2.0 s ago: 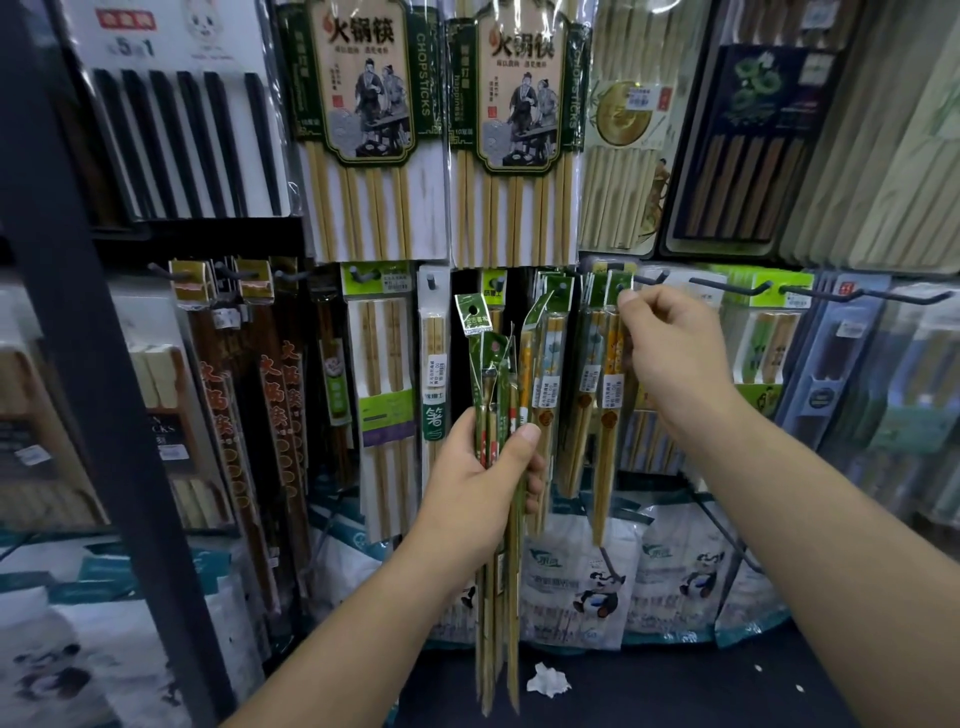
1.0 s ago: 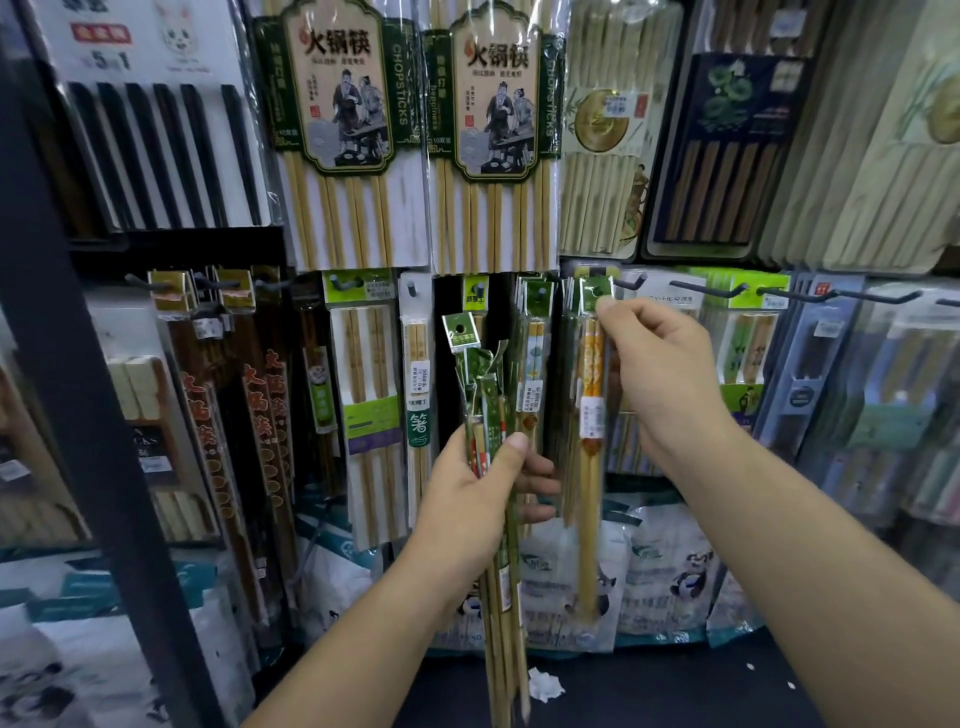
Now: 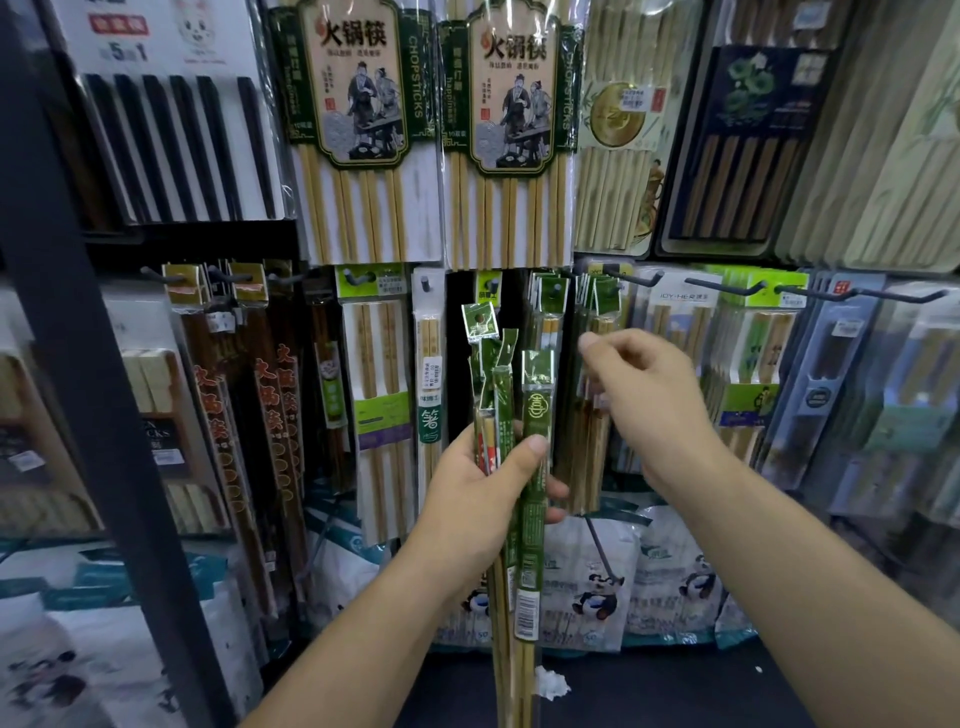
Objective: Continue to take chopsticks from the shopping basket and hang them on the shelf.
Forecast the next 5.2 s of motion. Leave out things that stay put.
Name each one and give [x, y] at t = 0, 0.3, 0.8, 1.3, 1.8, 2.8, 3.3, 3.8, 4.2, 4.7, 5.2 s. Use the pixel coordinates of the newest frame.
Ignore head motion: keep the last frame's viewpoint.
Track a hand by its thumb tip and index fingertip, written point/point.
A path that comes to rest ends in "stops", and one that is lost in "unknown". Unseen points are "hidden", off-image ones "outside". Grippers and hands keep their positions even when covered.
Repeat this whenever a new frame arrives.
green-backed chopstick pack: [531, 533] [541, 515] [606, 416] [593, 402] [593, 402] hidden hidden hidden hidden hidden hidden
green-backed chopstick pack: hidden hidden hidden hidden [529, 498] [595, 430] [583, 409] [592, 402] [592, 402] hidden hidden
red-patterned chopstick pack: hidden hidden hidden hidden hidden hidden hidden [517, 512] [537, 490] [589, 411] [583, 403]
left hand: [540, 439]/[542, 436] [539, 435]/[542, 436] [528, 437]/[526, 442] [529, 435]/[519, 460] [562, 445]/[543, 454] [522, 425]/[524, 451] [533, 427]/[539, 455] [541, 432]/[539, 451] [524, 423]/[540, 431] [513, 427]/[521, 453] [536, 429]/[535, 456]
right hand: [585, 333]/[579, 353] [564, 344]/[549, 367] [634, 283]/[630, 320] [618, 308]/[623, 329] [542, 354]/[546, 360] [622, 286]/[614, 299] [630, 274]/[611, 296] [610, 307]/[601, 336] [576, 337]/[563, 357] [632, 277]/[618, 314] [627, 298]/[622, 328]

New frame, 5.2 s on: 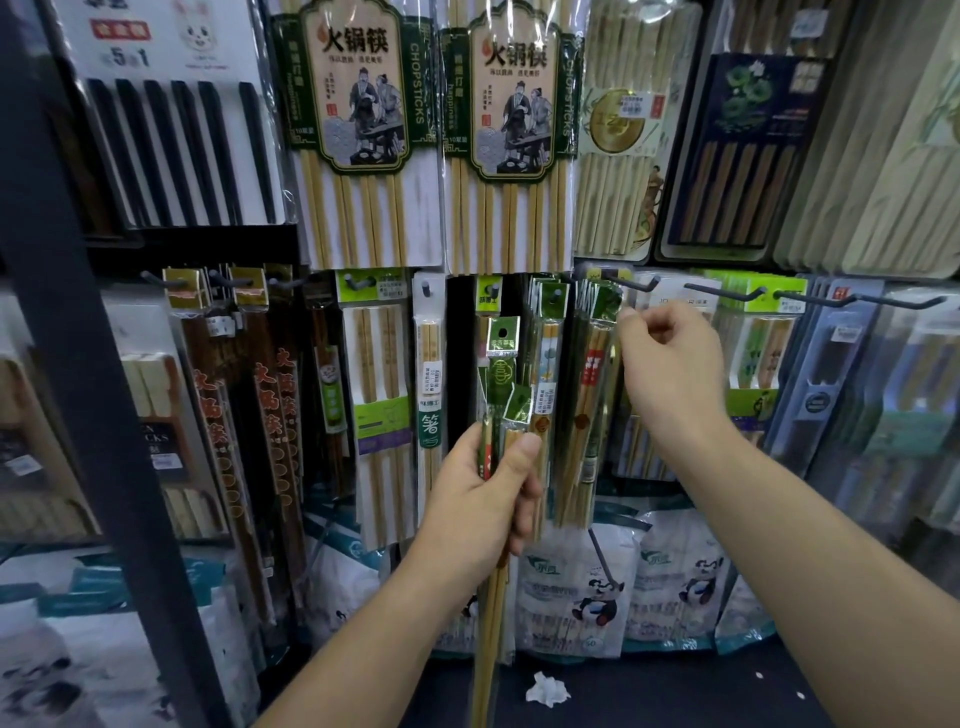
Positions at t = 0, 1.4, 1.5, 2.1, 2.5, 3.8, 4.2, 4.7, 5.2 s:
bunch of green-topped chopstick packs: [498, 513] [494, 502] [494, 503] [501, 498] [496, 536] [489, 536] [485, 532] [600, 450] [601, 423]
red-patterned chopstick pack: [499, 555] [594, 411] [593, 409] [596, 417] [596, 417] hidden hidden hidden hidden
green-backed chopstick pack: hidden [499, 492] [499, 493] [511, 483] [536, 461] [589, 416] [589, 419] hidden hidden
left hand: [536, 434]/[536, 461] [511, 428]/[525, 450] [515, 428]/[526, 455] [528, 432]/[555, 443] [532, 444]/[553, 448] [520, 437]/[545, 465] [529, 426]/[537, 459] [608, 384]/[618, 381] [613, 382]/[607, 395]
right hand: [628, 303]/[623, 333] [628, 274]/[617, 310] [629, 274]/[622, 312] [616, 313]/[609, 331] [576, 333]/[567, 350] [625, 294]/[620, 317] [623, 304]/[619, 339] [614, 313]/[606, 331] [622, 295]/[627, 322]

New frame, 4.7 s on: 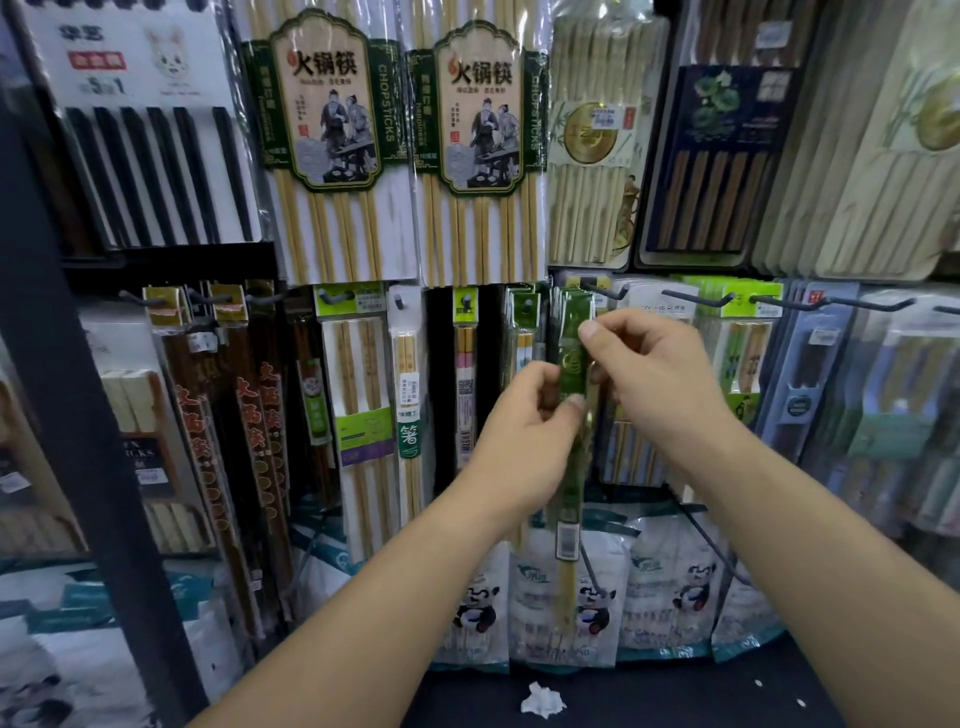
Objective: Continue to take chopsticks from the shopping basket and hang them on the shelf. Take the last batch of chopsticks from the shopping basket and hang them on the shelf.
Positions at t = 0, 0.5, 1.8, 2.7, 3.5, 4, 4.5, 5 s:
bunch of green-topped chopstick packs: [571, 458] [575, 431] [570, 404] hidden hidden hidden hidden hidden
left hand: [579, 392]/[587, 389] [586, 390]/[581, 403] [570, 449]/[554, 448] outside outside outside outside outside
right hand: [583, 322]/[574, 340] [593, 303]/[597, 330] [591, 359]/[603, 379] outside outside outside outside outside

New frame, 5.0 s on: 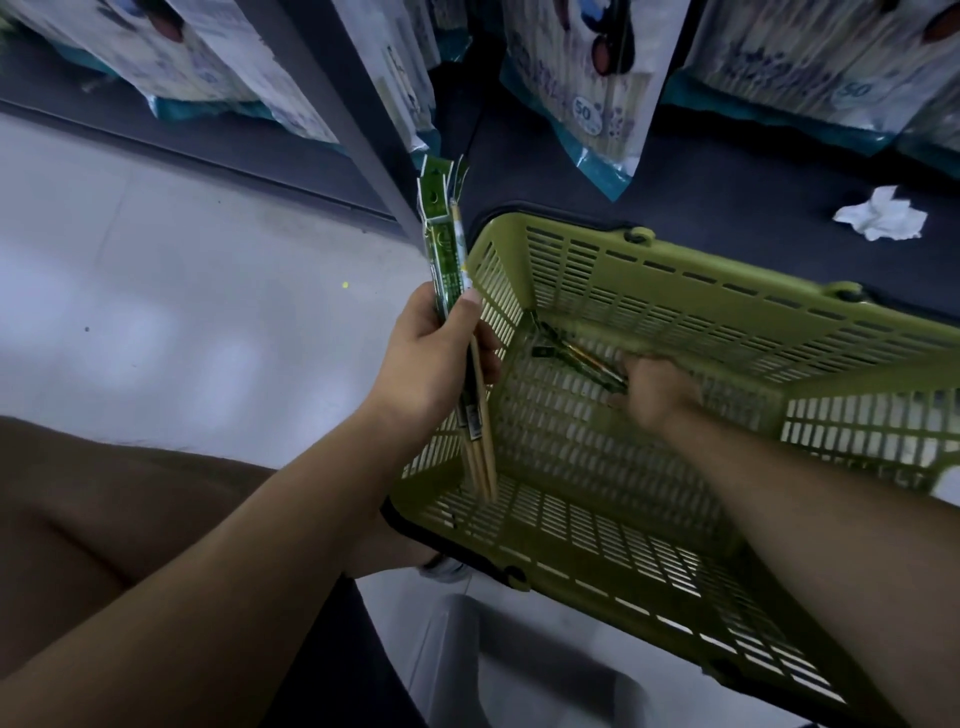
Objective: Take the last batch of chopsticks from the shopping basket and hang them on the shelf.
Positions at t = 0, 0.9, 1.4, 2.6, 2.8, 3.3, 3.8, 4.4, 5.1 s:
bunch of green-topped chopstick packs: [461, 330] [630, 348] hidden hidden hidden hidden hidden hidden hidden
few green-backed chopstick packs: [618, 383] [681, 389] hidden hidden hidden hidden hidden hidden hidden
left hand: [469, 291]/[471, 310] [687, 265]/[663, 274] unknown
right hand: [612, 395]/[622, 379] [635, 372]/[675, 385] unknown

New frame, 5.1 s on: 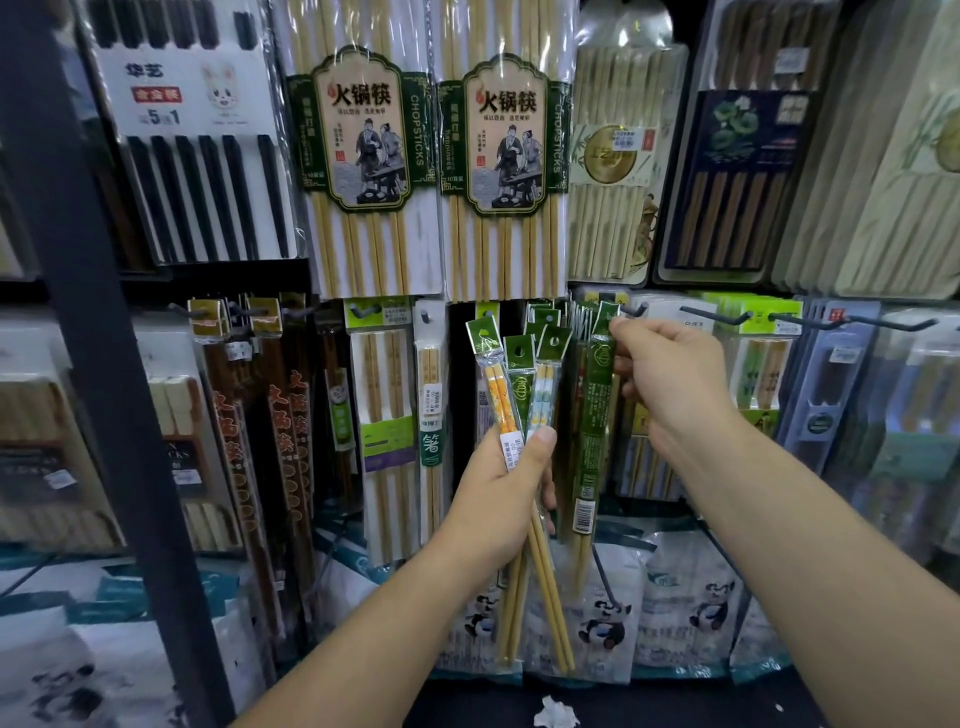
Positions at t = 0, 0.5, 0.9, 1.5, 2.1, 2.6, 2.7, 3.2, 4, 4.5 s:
blue-patterned chopstick pack: [531, 488] [532, 488] [534, 487] [534, 484] [541, 481] [595, 449] [592, 449] [593, 440] [589, 445] hidden
green-backed chopstick pack: hidden hidden hidden hidden hidden hidden hidden [534, 477] [580, 449] [601, 458]
left hand: [549, 429]/[547, 452] [554, 430]/[549, 451] [554, 431]/[550, 455] [556, 428]/[550, 453] [562, 431]/[557, 449] [535, 419]/[543, 458] [537, 422]/[546, 454] [545, 437]/[570, 446] [558, 439]/[578, 434] [547, 436]/[560, 453]
right hand: [610, 321]/[611, 333] [611, 317]/[610, 329] [611, 322]/[609, 334] [617, 316]/[610, 339] [586, 340]/[575, 347] [616, 317]/[609, 349] [615, 322]/[607, 352] [615, 328]/[616, 359] [618, 325]/[607, 342] [619, 322]/[615, 356]

